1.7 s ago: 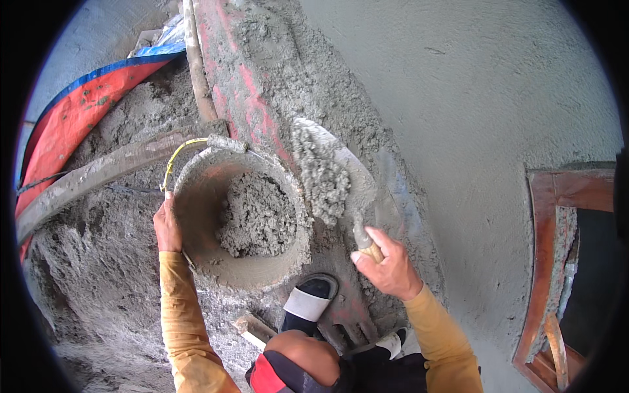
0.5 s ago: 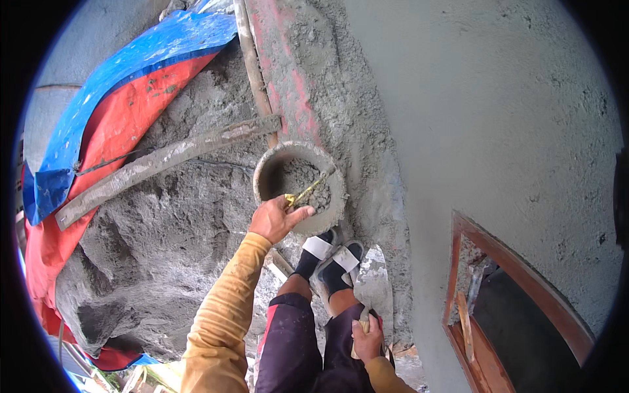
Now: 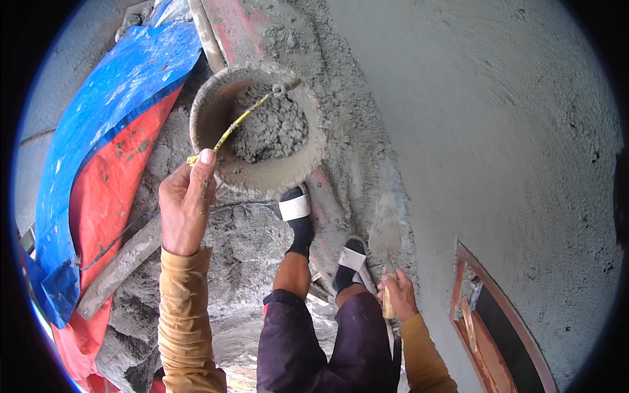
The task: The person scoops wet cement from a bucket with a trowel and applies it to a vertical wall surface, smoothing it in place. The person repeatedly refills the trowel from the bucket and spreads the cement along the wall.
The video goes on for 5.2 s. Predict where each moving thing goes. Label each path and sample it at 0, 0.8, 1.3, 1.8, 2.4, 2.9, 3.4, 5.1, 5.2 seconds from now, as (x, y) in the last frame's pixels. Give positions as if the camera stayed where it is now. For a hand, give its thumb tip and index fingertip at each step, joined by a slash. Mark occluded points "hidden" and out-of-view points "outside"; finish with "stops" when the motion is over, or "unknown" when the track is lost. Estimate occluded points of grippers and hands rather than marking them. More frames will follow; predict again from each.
cement-crusted bucket with yellow handle: (258, 128) (222, 93) (222, 91) (224, 96) (213, 99) (218, 99) stops
steel trowel with wooden handle: (386, 253) (384, 157) (355, 123) (377, 158) (364, 122) (350, 97) (307, 60) (360, 150) (358, 153)
left hand: (209, 151)/(214, 185) (145, 108)/(155, 113) (161, 107)/(168, 108) stops
right hand: (386, 277)/(386, 276) (381, 164)/(385, 168) (360, 148)/(366, 140) (375, 184)/(383, 180) (368, 128)/(370, 134) (350, 99)/(353, 104) (336, 99)/(343, 85) (365, 175)/(373, 170) (360, 181)/(368, 175)

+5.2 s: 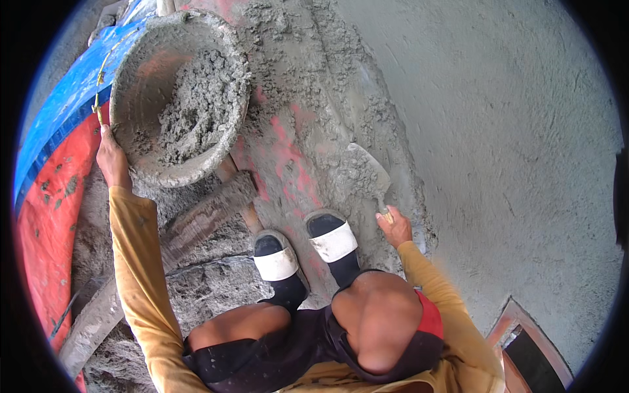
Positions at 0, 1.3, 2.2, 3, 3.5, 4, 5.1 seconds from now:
cement-crusted bucket with yellow handle: (180, 100) (186, 106) (184, 119) (183, 118) (185, 110) (189, 112) (192, 98)
steel trowel with wooden handle: (374, 180) (376, 117) (350, 73) (261, 51) (368, 83) (347, 62) outside
right hand: (377, 217)/(386, 208) (385, 133)/(388, 130) (348, 74)/(351, 78) (325, 111)/(328, 65) (371, 101)/(378, 97) (348, 70)/(357, 70) (384, 40)/(398, 25)

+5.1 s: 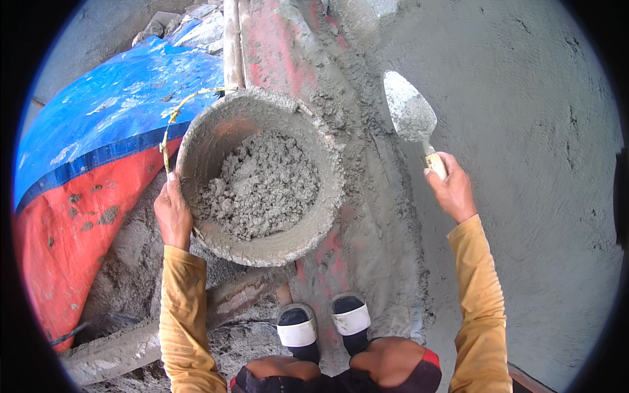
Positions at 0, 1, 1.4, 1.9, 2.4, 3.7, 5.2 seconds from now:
steel trowel with wooden handle: (415, 118) (381, 121) (380, 116) (384, 119) (400, 108) (392, 91) (365, 80)
left hand: (173, 174)/(182, 175) (169, 193)/(178, 197) (167, 193)/(178, 198) (171, 185)/(182, 190) (171, 185)/(182, 188) (175, 185)/(188, 187) (171, 189)/(182, 191)
right hand: (431, 172)/(440, 156) (377, 147)/(387, 141) (374, 141)/(380, 137) (391, 154)/(386, 146) (401, 156)/(410, 144) (394, 126)/(403, 115) (379, 104)/(375, 102)

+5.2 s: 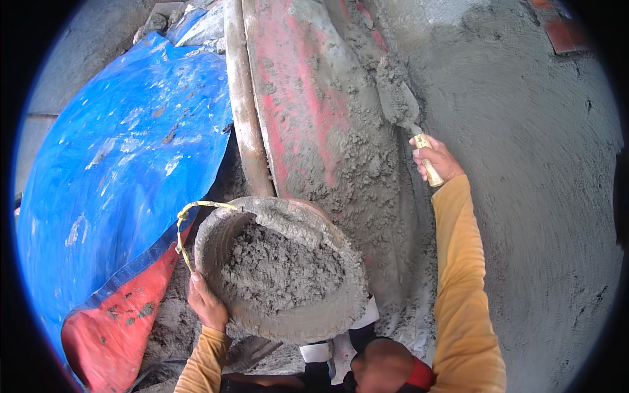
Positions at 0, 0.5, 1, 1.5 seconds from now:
steel trowel with wooden handle: (405, 114) (386, 241) (360, 278) (424, 109)
small dark stone: hidden hidden (109, 203) (178, 104)
left hand: (193, 276)/(203, 264) (265, 226)/(221, 205) (105, 233)/(94, 219) (205, 267)/(168, 238)
right hand: (418, 153)/(414, 143) (413, 334)/(408, 289) (392, 340)/(404, 316) (417, 145)/(429, 137)

